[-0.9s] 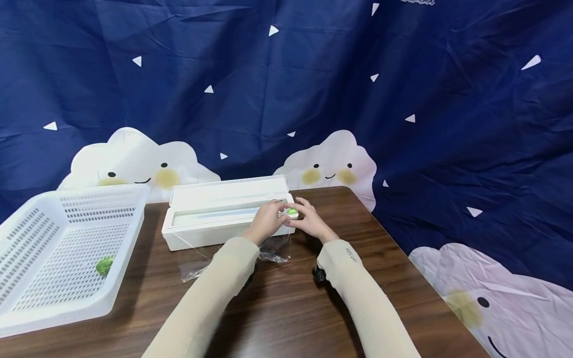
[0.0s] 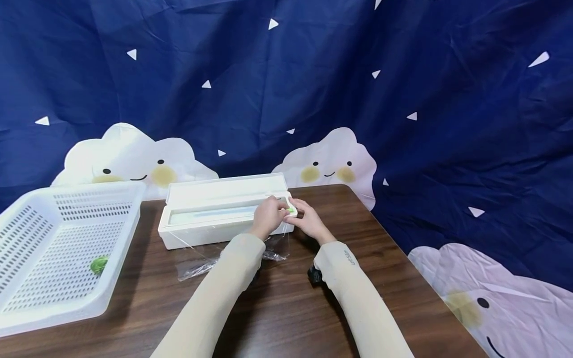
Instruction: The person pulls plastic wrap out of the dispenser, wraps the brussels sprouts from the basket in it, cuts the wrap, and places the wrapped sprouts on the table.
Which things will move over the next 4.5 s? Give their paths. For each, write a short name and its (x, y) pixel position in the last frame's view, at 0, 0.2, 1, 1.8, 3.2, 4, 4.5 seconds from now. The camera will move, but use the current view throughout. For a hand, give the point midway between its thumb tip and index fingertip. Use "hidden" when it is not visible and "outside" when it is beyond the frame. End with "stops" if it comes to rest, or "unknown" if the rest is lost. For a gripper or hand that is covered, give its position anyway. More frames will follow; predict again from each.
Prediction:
sheet of clear plastic wrap: (197, 265) (197, 265) (197, 265) (197, 265) (197, 265) (232, 248) (233, 248)
green slide cutter of the dispenser: (290, 210) (289, 210) (286, 210) (220, 217) (164, 224) hidden hidden
left hand: (295, 211) (294, 211) (290, 212) (227, 218) (165, 227) (189, 219) (189, 224)

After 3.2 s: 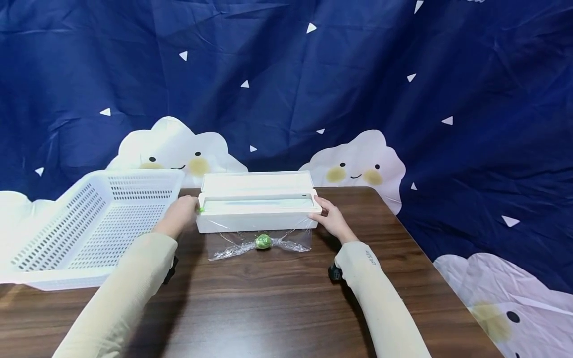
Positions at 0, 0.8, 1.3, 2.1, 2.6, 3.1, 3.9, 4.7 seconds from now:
left hand: (201, 213) (223, 207) (223, 212) (224, 214) (223, 223) (222, 240) (223, 261) (226, 244)
right hand: (319, 205) (317, 207) (317, 212) (315, 213) (317, 219) (320, 234) (319, 252) (317, 233)

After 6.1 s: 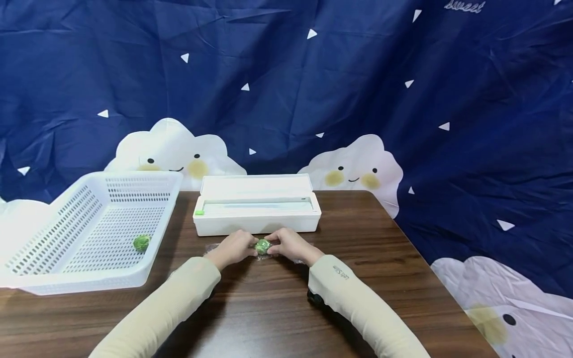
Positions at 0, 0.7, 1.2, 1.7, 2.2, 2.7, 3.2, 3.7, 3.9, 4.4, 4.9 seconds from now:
brussels sprout: (262, 247) (266, 254) (266, 254) (265, 255) stops
sheet of clear plastic wrap: (262, 250) (266, 255) (266, 254) (265, 255) (266, 257) (266, 256) (269, 258) stops
right hand: (272, 246) (278, 250) (279, 254) (279, 257) (279, 260) (279, 260) (280, 261) (282, 263) (282, 264) (282, 266) (280, 269)

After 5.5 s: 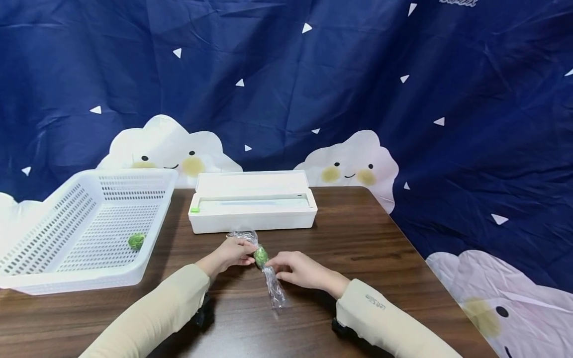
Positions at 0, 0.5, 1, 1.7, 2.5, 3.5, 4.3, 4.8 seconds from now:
right hand: (277, 271) (281, 290) (286, 297) (284, 303) (275, 286) (275, 273) (273, 260) (271, 247)

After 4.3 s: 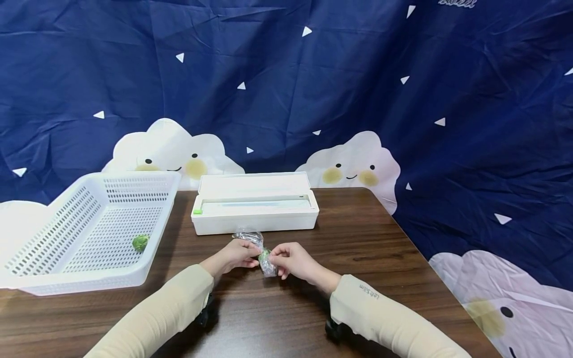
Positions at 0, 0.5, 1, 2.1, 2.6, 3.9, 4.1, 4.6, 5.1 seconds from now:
right hand: (275, 260) (273, 247) (273, 243) (275, 247) (273, 252) stops

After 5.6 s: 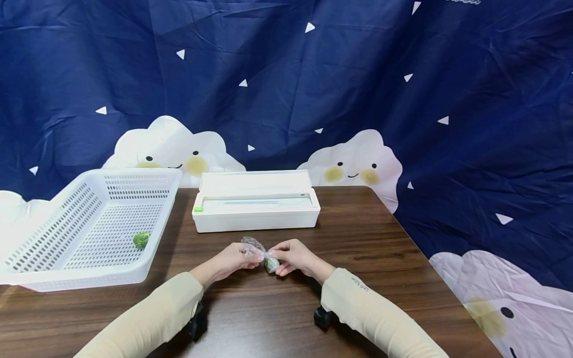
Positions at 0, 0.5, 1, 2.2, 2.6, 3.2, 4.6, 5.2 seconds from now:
brussels sprout: (271, 264) (272, 264) (271, 262) (271, 254) (269, 251) (267, 250) (268, 247) (267, 244)
sheet of clear plastic wrap: (264, 257) (268, 260) (265, 264) (264, 257) (263, 251) (263, 246) stops
left hand: (270, 258) (271, 265) (266, 265) (269, 257) (269, 252) (272, 249) (273, 237) (273, 234)
right hand: (277, 253) (276, 252) (277, 252) (279, 250) (277, 245) (277, 247) (277, 242) (275, 237)

